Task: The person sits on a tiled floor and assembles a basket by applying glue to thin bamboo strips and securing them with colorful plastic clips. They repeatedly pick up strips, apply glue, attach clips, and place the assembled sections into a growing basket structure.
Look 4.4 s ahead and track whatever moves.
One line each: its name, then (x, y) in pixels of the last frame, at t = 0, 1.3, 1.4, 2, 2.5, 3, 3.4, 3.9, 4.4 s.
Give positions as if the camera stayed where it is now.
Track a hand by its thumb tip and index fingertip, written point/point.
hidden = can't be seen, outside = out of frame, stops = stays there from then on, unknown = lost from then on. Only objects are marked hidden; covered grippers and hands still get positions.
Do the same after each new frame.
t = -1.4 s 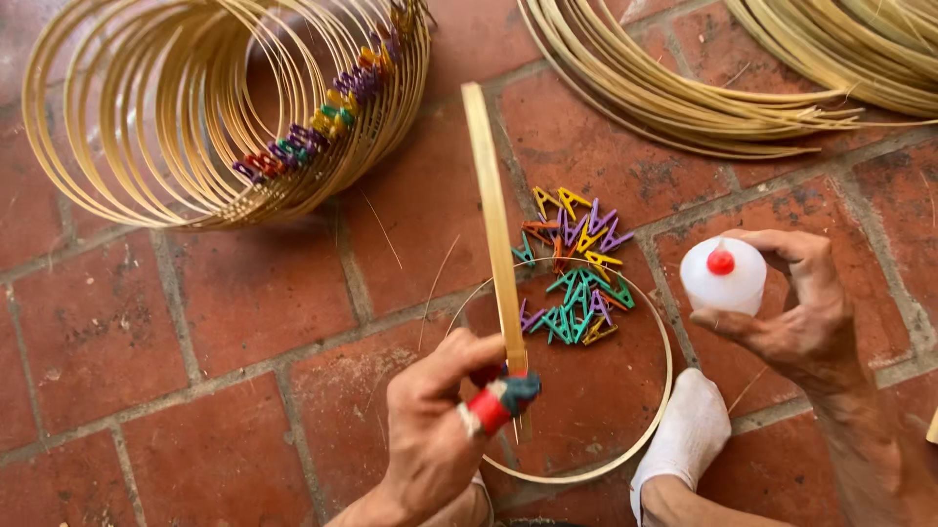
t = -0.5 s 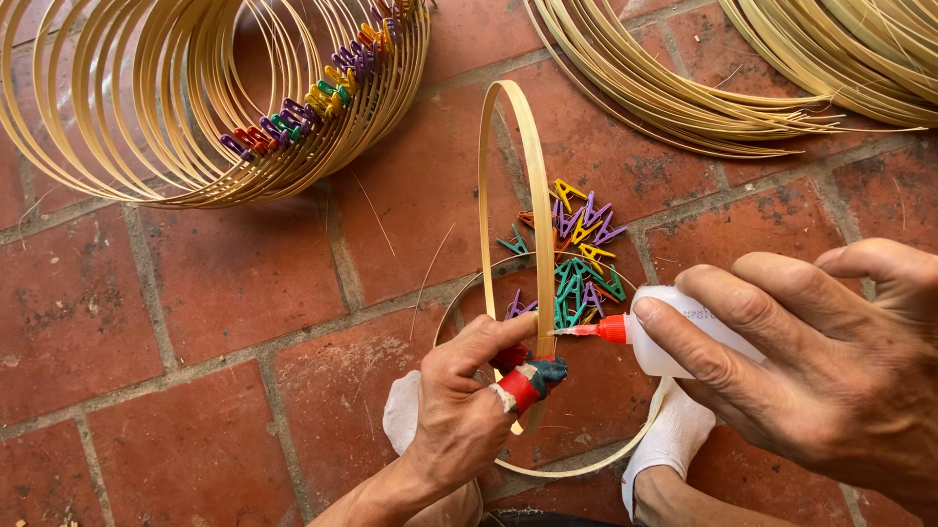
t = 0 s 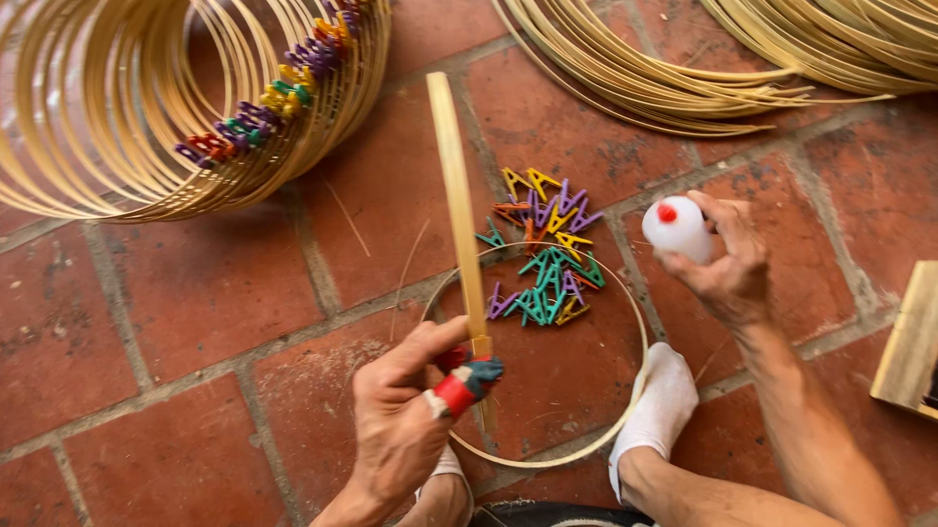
white glue bottle with red nozzle: (677, 230) (694, 247) stops
bamboo strip hoop: (462, 234) (554, 249) (553, 250) (553, 250) (530, 248) (594, 260) (422, 264) (408, 267) (450, 248)
yellow plastic clip: (572, 310) (552, 383) (551, 382) (552, 390) (535, 386) (568, 398) (579, 410) (550, 405) (497, 391)
green plastic clip: hidden hidden hidden hidden hidden (621, 288) (531, 394) (476, 382) (395, 377)
left hand: (491, 377)/(486, 324) (520, 411)/(523, 362) (520, 413)/(522, 365) (510, 416)/(513, 369) (494, 408)/(491, 369) (526, 414)/(516, 374) (536, 423)/(516, 328) (510, 428)/(456, 300) (440, 410)/(437, 396)
right hand: (655, 253)/(691, 201) (580, 395)/(563, 364) (578, 398)/(562, 367) (598, 331)/(581, 305) (570, 315)/(585, 311) (608, 303)/(613, 254) (517, 396)/(503, 364) (502, 384)/(440, 284) (454, 332)/(400, 299)

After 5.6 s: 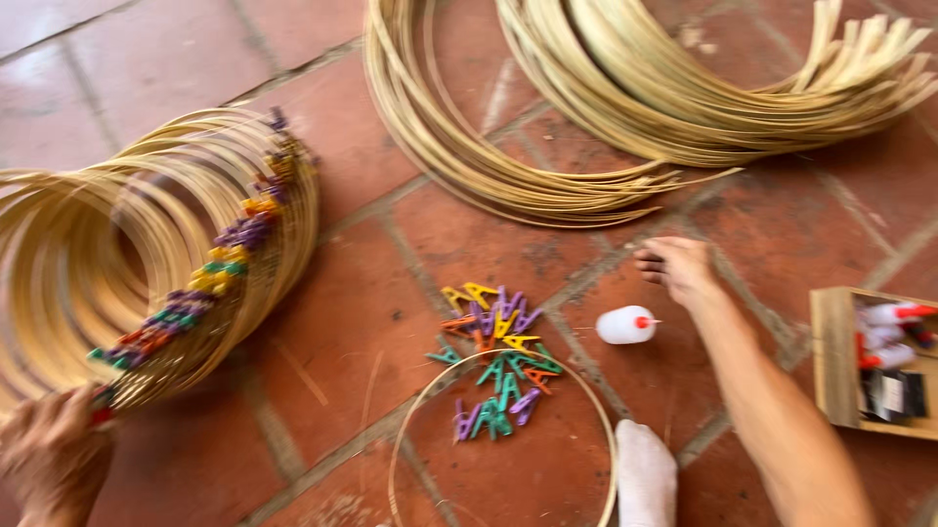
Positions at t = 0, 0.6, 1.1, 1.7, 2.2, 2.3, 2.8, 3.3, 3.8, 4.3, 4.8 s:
bamboo strip hoop: (88, 293) (47, 301) (47, 301) hidden hidden hidden hidden hidden hidden hidden hidden
bamboo strip hoop: hidden hidden (514, 197) outside outside outside outside outside outside outside outside
left hand: (109, 407)/(107, 397) (301, 440)/(298, 431) (357, 410)/(368, 400) (311, 430)/(302, 404) (339, 462)/(330, 442) (343, 455)/(331, 437) (375, 433)/(371, 409) (490, 379)/(496, 372) (500, 388)/(500, 381) (450, 339)/(460, 327) outside/(551, 513)
right hand: (646, 237)/(641, 240) (601, 221)/(602, 224) (665, 180)/(672, 173) (604, 402)/(598, 378) (605, 376)/(605, 353) (606, 373)/(603, 352) (553, 379)/(541, 368) (530, 381)/(519, 374) (521, 384)/(518, 383) (532, 347)/(527, 340) (608, 513)/(582, 477)

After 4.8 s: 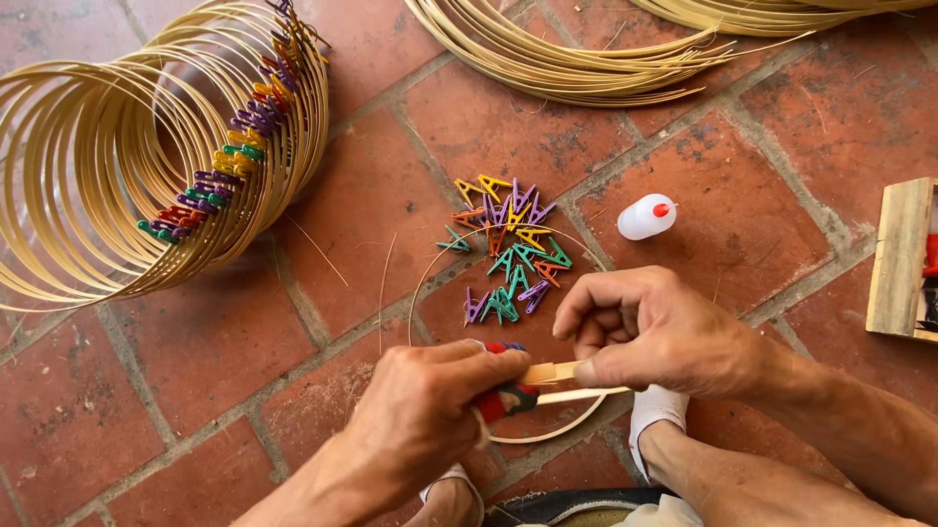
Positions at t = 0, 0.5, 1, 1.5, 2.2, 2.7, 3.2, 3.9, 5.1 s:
white glue bottle with red nozzle: (646, 217) (646, 217) (646, 217) (656, 211) (559, 298) (578, 304) (601, 255) (657, 218) (657, 218)
bamboo strip hoop: (564, 395) (435, 309) (430, 189) (386, 232) (422, 237) (441, 235) (409, 244) (394, 240) (416, 255)
purple plastic clip: (533, 296) (533, 296) (533, 296) (533, 296) (533, 296) (533, 296) (533, 296) (533, 296) (537, 319)
left hand: (501, 393)/(523, 360) (505, 425)/(519, 370) (461, 336)/(460, 318) (449, 335)/(430, 291) (472, 353)/(454, 303) (484, 360)/(465, 308) (455, 367)/(438, 316) (447, 376)/(434, 334) (455, 386)/(444, 346)
right hand: (583, 368)/(565, 339) (550, 388)/(533, 358) (608, 236)/(616, 208) (637, 227)/(674, 185) (559, 338)/(534, 261) (572, 355)/(531, 267) (594, 288)/(593, 213) (558, 288)/(579, 275) (548, 330)/(530, 298)

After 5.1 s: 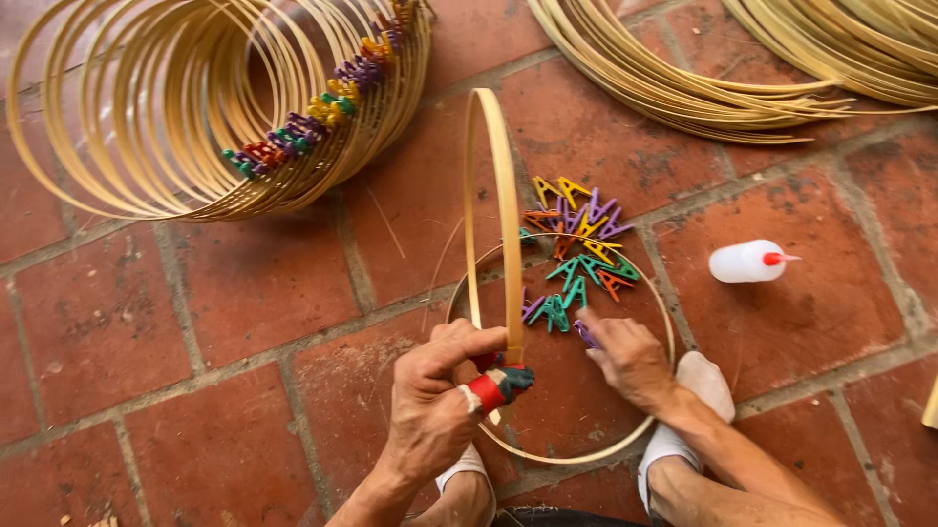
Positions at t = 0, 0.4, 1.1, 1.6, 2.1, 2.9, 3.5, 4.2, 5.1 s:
bamboo strip hoop: (509, 242) (556, 251) (523, 255) (618, 270) (462, 275) (458, 247) (128, 106) hidden hidden
bamboo strip hoop: hidden hidden hidden hidden hidden hidden hidden (582, 88) (528, 313)
purple plastic clip: (588, 334) (568, 375) (555, 374) (579, 409) (571, 450) (407, 414) hidden hidden hidden
purple plastic clip: (531, 306) (531, 306) (531, 306) (548, 289) (552, 380) (312, 380) (230, 180) hidden (220, 173)
left hand: (521, 383)/(518, 340) (538, 410)/(537, 367) (512, 410)/(513, 355) (544, 420)/(555, 384) (515, 442)/(551, 430) (383, 409)/(381, 390) (222, 198)/(229, 196) (275, 228)/(267, 210) (392, 215)/(409, 209)
right hand: (590, 348)/(580, 312) (595, 404)/(562, 367) (551, 312)/(540, 299) (542, 301)/(543, 292) (580, 395)/(561, 349) (583, 309)/(578, 245) (757, 211)/(754, 202) (822, 107)/(810, 128) (866, 274)/(851, 257)

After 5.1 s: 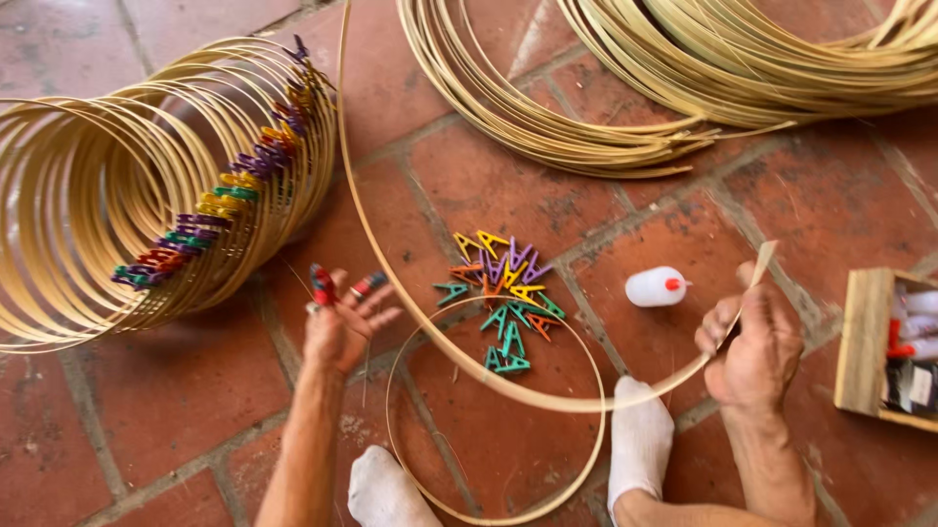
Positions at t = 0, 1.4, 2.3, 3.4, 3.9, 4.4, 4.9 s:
bamboo strip hoop: (469, 366) outside outside outside outside (470, 396) (589, 278)
left hand: (322, 287)/(342, 275) (357, 412)/(347, 391) (383, 388)/(382, 369) (484, 301)/(496, 290) (477, 462)/(505, 422) outside/(527, 468) (485, 489)/(483, 478)
right hand: (752, 289)/(738, 274) (611, 305)/(608, 286) (544, 345)/(529, 329) (537, 319)/(530, 317) (589, 446)/(577, 426) (573, 503)/(556, 457) (518, 488)/(531, 472)

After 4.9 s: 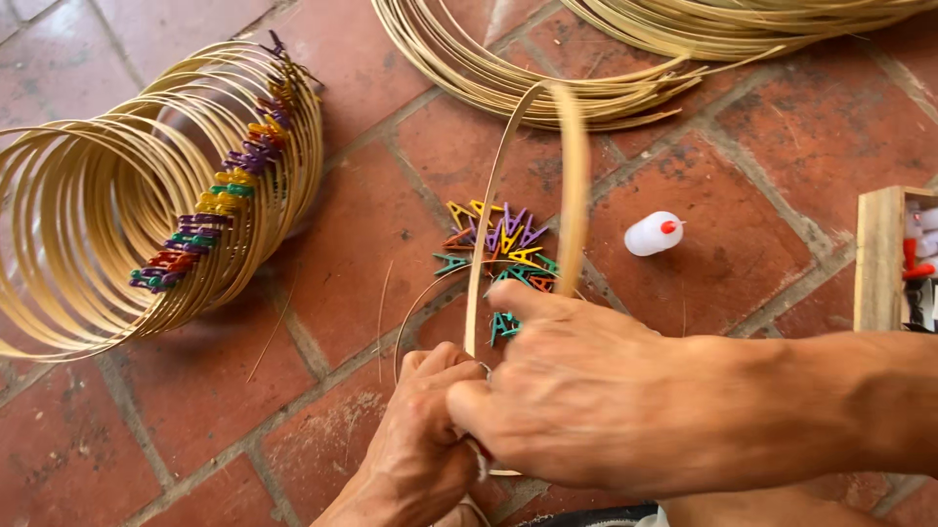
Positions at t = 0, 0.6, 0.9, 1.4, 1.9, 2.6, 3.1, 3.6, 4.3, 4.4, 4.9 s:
white glue bottle with red nozzle: (654, 233) (654, 233) (656, 227) (561, 302) (522, 335) (566, 285) (653, 251) stops
bamboo strip hoop: (572, 220) (397, 282) (383, 280) (396, 300) (416, 293) (403, 301) (370, 314) (385, 316) (436, 308) (438, 309) (445, 301)
green plastic clip: (520, 329) (520, 329) (520, 329) (520, 329) (520, 329) (520, 329) (520, 329) (528, 335) (431, 419) (430, 420) (436, 425)
left hand: (495, 434)/(490, 423) (456, 387)/(435, 335) (453, 387)/(424, 326) (457, 407)/(431, 345) (470, 409)/(447, 349) (453, 413)/(434, 354) (431, 428)/(418, 378) (440, 431)/(428, 381) (469, 448)/(457, 397) (469, 448)/(458, 398) (458, 445)/(452, 397)
right hand: (521, 425)/(532, 408) (674, 258)/(715, 221) (641, 236)/(669, 212) (585, 338)/(582, 259) (568, 365)/(518, 293) (581, 312)/(563, 245) (672, 282)/(693, 267) (534, 348)/(544, 336) (507, 415)/(477, 391) (509, 418)/(477, 391) (491, 409)/(492, 401)

